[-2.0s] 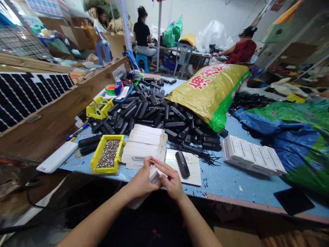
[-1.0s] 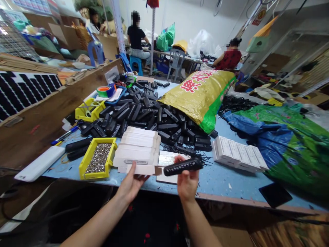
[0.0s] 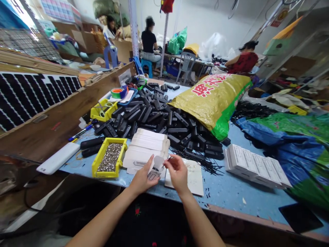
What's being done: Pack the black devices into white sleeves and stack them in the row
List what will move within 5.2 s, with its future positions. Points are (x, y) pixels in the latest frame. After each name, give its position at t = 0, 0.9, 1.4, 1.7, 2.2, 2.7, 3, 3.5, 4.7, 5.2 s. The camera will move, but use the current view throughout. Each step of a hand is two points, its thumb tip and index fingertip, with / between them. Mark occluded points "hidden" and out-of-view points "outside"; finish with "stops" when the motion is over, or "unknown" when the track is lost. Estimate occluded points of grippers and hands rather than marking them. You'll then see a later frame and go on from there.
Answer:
white cardboard sleeve: (155, 169) (160, 176) (241, 175) (288, 175) stops
black device: hidden hidden hidden (196, 156) (193, 173) (185, 172) (183, 173) (194, 172) (190, 176) (187, 174)
white cardboard sleeve: hidden hidden hidden hidden (147, 165) (147, 165) (147, 165) (147, 165) (153, 188) (146, 185)
left hand: (157, 177)/(152, 156) (160, 170)/(153, 154) (112, 156)/(112, 152) (113, 156)/(111, 160) (117, 156)/(118, 154) (167, 178)/(162, 172) (169, 179)/(162, 176) (142, 173)/(146, 165) (163, 189)/(156, 156) (144, 167)/(143, 156)
right hand: (168, 162)/(168, 155) (154, 189)/(165, 162) unknown

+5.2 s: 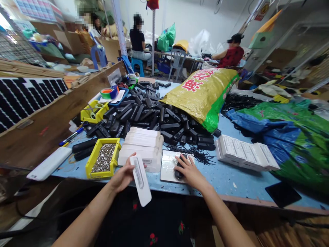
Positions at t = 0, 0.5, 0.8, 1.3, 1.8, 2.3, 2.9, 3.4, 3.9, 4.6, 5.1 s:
black device: (180, 167) (189, 170) (177, 168) (156, 169) (155, 167) hidden hidden hidden hidden hidden hidden
white cardboard sleeve: (140, 180) (157, 175) (157, 171) (154, 168) (154, 166) (152, 167) (149, 168) (252, 145) (248, 151) stops
left hand: (137, 164)/(136, 154) (151, 170)/(155, 168) (151, 169)/(156, 167) (157, 179)/(154, 160) (158, 176)/(154, 157) (155, 175)/(154, 160) (157, 171)/(149, 151) (145, 171)/(145, 164) (107, 163)/(109, 161) (155, 170)/(153, 168) (158, 172)/(153, 169)
right hand: (183, 173)/(174, 168) (191, 172)/(188, 160) (177, 173)/(178, 161) (194, 158)/(191, 156) (207, 154)/(207, 154) (158, 163)/(158, 164) (151, 172)/(149, 161) (245, 149)/(255, 144) (184, 144)/(184, 140) (181, 157)/(181, 155) (183, 154)/(180, 155)

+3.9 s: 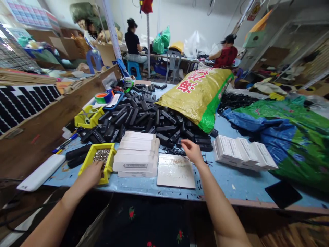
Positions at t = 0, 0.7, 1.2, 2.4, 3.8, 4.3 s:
black device: hidden (165, 168) (166, 168) (154, 178) (200, 179) (181, 176)
left hand: (102, 168)/(105, 166) (150, 174)/(149, 171) (154, 176)/(149, 173) unknown
right hand: (181, 145)/(180, 141) (176, 160)/(176, 157) (178, 156)/(176, 158) (162, 165)/(163, 166) (207, 170)/(205, 171) (178, 169)/(181, 169)

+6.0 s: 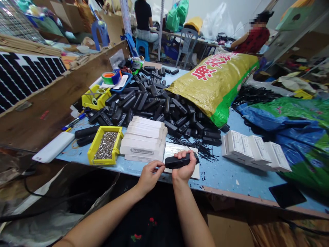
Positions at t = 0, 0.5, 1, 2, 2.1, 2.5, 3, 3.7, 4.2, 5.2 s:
black device: (181, 161) (182, 163) (197, 166) (189, 161) (189, 161) (189, 161) (189, 161) (183, 167) (149, 160) hidden
white cardboard sleeve: (142, 151) (142, 151) (142, 151) (148, 170) (151, 167) (150, 175) (150, 171) (144, 157) (149, 160) (154, 158)
left hand: (164, 167)/(166, 168) (166, 170)/(170, 170) (156, 166)/(158, 155) (156, 172)/(160, 160) (152, 185)/(156, 160) (155, 184)/(159, 165) (158, 175)/(155, 143) (138, 150)/(142, 147) (153, 168)/(148, 152) (158, 164)/(152, 142)
right hand: (192, 152)/(189, 153) (192, 155)/(189, 156) (188, 160)/(188, 160) (158, 166)/(158, 156) (155, 171)/(154, 168) (164, 161)/(159, 152) (159, 162)/(155, 154) (184, 163)/(191, 156) (168, 138)/(166, 138) (157, 155)/(152, 150)

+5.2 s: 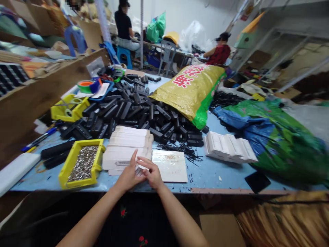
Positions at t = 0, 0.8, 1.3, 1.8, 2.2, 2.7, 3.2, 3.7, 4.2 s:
white cardboard sleeve: (140, 169) (232, 141) (228, 145) stops
black device: hidden hidden (190, 150) (167, 165) (165, 166) (172, 167) (169, 169) stops
white cardboard sleeve: hidden (129, 163) (129, 163) (129, 163) (129, 163) (129, 163) (133, 181) (139, 181) (128, 189)
left hand: (146, 175)/(139, 152) (90, 160)/(91, 159) (103, 163)/(103, 160) (151, 172)/(148, 170) (151, 175)/(146, 170) (128, 171)/(132, 167) (137, 196)/(137, 167) (148, 188)/(141, 158) (142, 178)/(137, 156)
right hand: (143, 166)/(138, 161) (219, 141)/(223, 137) (191, 145)/(193, 141) (179, 156)/(176, 155) (177, 158)/(174, 158) (173, 156)/(179, 152) (140, 185)/(141, 185) (148, 182)/(140, 168) (161, 175)/(152, 163)

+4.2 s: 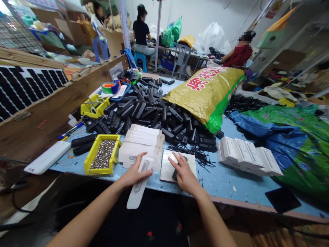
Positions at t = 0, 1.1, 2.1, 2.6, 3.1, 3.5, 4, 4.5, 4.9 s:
black device: (178, 169) (156, 167) hidden hidden hidden hidden hidden hidden hidden
white cardboard sleeve: (140, 182) (156, 166) (155, 167) (154, 168) (230, 145) (236, 149) stops
black device: hidden hidden hidden hidden hidden (193, 125) (180, 163) (178, 167) (178, 170)
left hand: (153, 174)/(149, 153) (154, 175)/(156, 158) (156, 174)/(154, 158) (158, 172)/(152, 149) unknown
right hand: (171, 174)/(163, 161) (204, 168)/(202, 167) (161, 166)/(161, 164) (157, 167)/(154, 158) (220, 150)/(230, 141) (190, 126)/(195, 123) (177, 163)/(177, 158) (182, 159)/(182, 161) (182, 162)/(182, 164)

